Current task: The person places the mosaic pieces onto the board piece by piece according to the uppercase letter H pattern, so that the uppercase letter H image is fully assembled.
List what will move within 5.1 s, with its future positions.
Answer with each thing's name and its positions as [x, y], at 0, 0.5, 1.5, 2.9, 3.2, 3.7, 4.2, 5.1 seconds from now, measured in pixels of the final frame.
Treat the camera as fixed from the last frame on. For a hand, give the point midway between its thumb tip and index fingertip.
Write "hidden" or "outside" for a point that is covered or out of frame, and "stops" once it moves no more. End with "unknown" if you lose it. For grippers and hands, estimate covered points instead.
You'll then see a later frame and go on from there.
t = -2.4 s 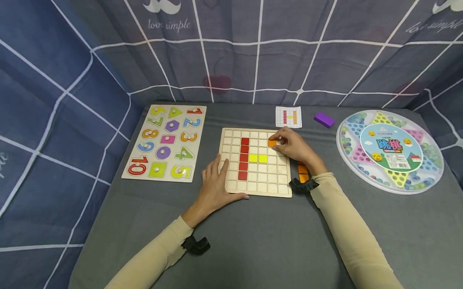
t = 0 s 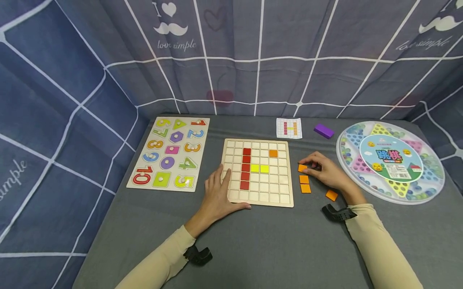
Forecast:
orange square mosaic tile: [302, 168] [302, 167] [303, 166] [277, 163] [274, 162] stops
right hand: [301, 167] [301, 167] [302, 167] [275, 165] [271, 163] stops

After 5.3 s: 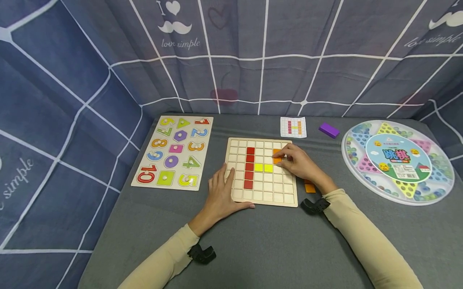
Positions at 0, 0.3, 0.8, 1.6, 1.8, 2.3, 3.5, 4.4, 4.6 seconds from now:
orange square mosaic tile: [308, 179] [308, 179] [308, 179] [308, 175] [308, 175] [308, 175] [296, 169] [278, 168] [278, 168]
right hand: [275, 161] [280, 162] [308, 171] [308, 175] [308, 176] [309, 175] [296, 171] [277, 170] [276, 170]

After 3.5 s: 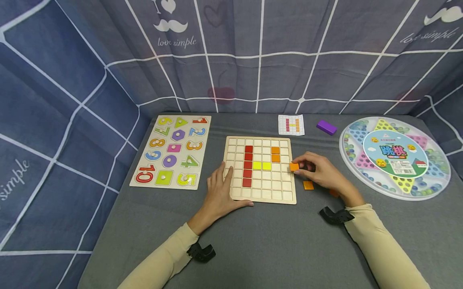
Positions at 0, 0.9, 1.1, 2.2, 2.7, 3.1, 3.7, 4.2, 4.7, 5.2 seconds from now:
orange square mosaic tile: [294, 167] [276, 166] stops
right hand: [294, 169] [275, 168] [274, 168] [274, 169] [294, 177] [305, 186] [310, 188] stops

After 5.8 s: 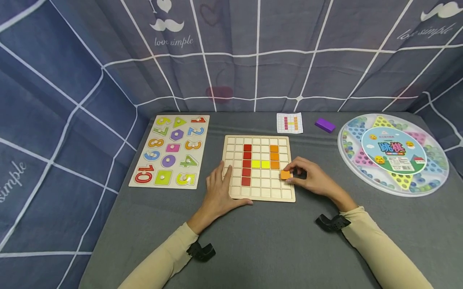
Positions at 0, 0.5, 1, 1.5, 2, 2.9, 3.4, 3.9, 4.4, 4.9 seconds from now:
orange square mosaic tile: [285, 174] [275, 173] stops
right hand: [286, 178] [275, 176] [275, 176] [275, 176] [275, 177] [307, 183] [325, 189] [330, 194] [330, 194] [324, 190]

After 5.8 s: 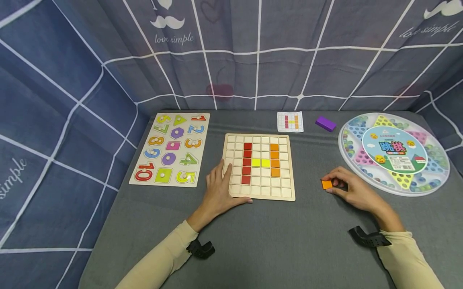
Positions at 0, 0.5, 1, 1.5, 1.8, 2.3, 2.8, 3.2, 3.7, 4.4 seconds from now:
orange square mosaic tile: [326, 184] [326, 184] [326, 184] [320, 183] [296, 179] [275, 181] stops
right hand: [327, 186] [326, 186] [326, 186] [319, 186] [294, 183] [273, 183] stops

